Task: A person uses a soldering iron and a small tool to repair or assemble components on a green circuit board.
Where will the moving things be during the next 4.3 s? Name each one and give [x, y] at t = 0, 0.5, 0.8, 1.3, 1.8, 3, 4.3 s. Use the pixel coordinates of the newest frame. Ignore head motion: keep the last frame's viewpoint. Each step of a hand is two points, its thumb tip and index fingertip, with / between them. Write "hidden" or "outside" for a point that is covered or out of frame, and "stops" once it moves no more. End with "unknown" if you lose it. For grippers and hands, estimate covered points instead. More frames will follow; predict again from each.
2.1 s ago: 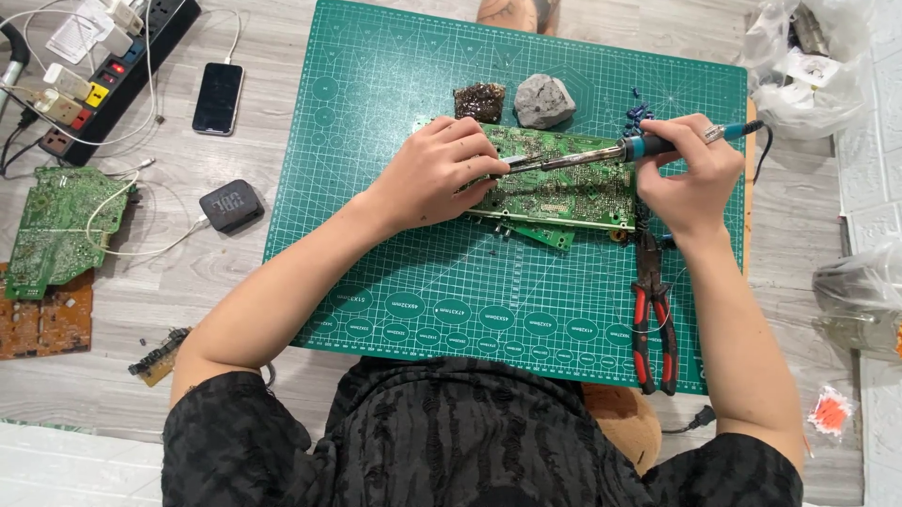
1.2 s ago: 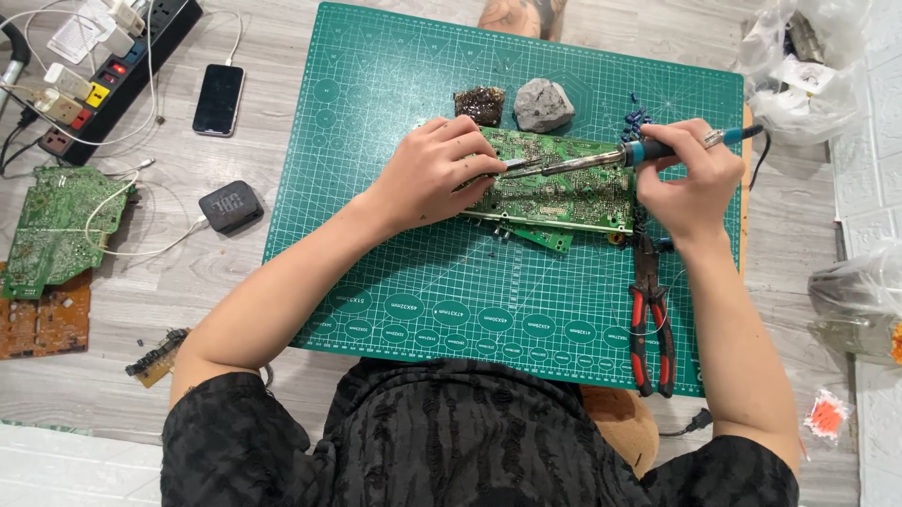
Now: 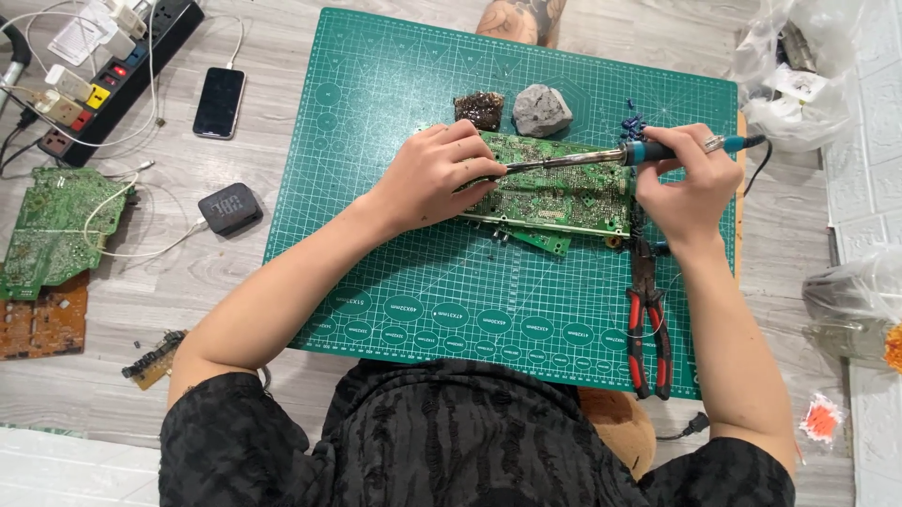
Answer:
right hand: [655, 154]/[646, 128] [657, 156]/[648, 131] [659, 156]/[651, 129] [665, 151]/[644, 132] [660, 153]/[639, 136] stops

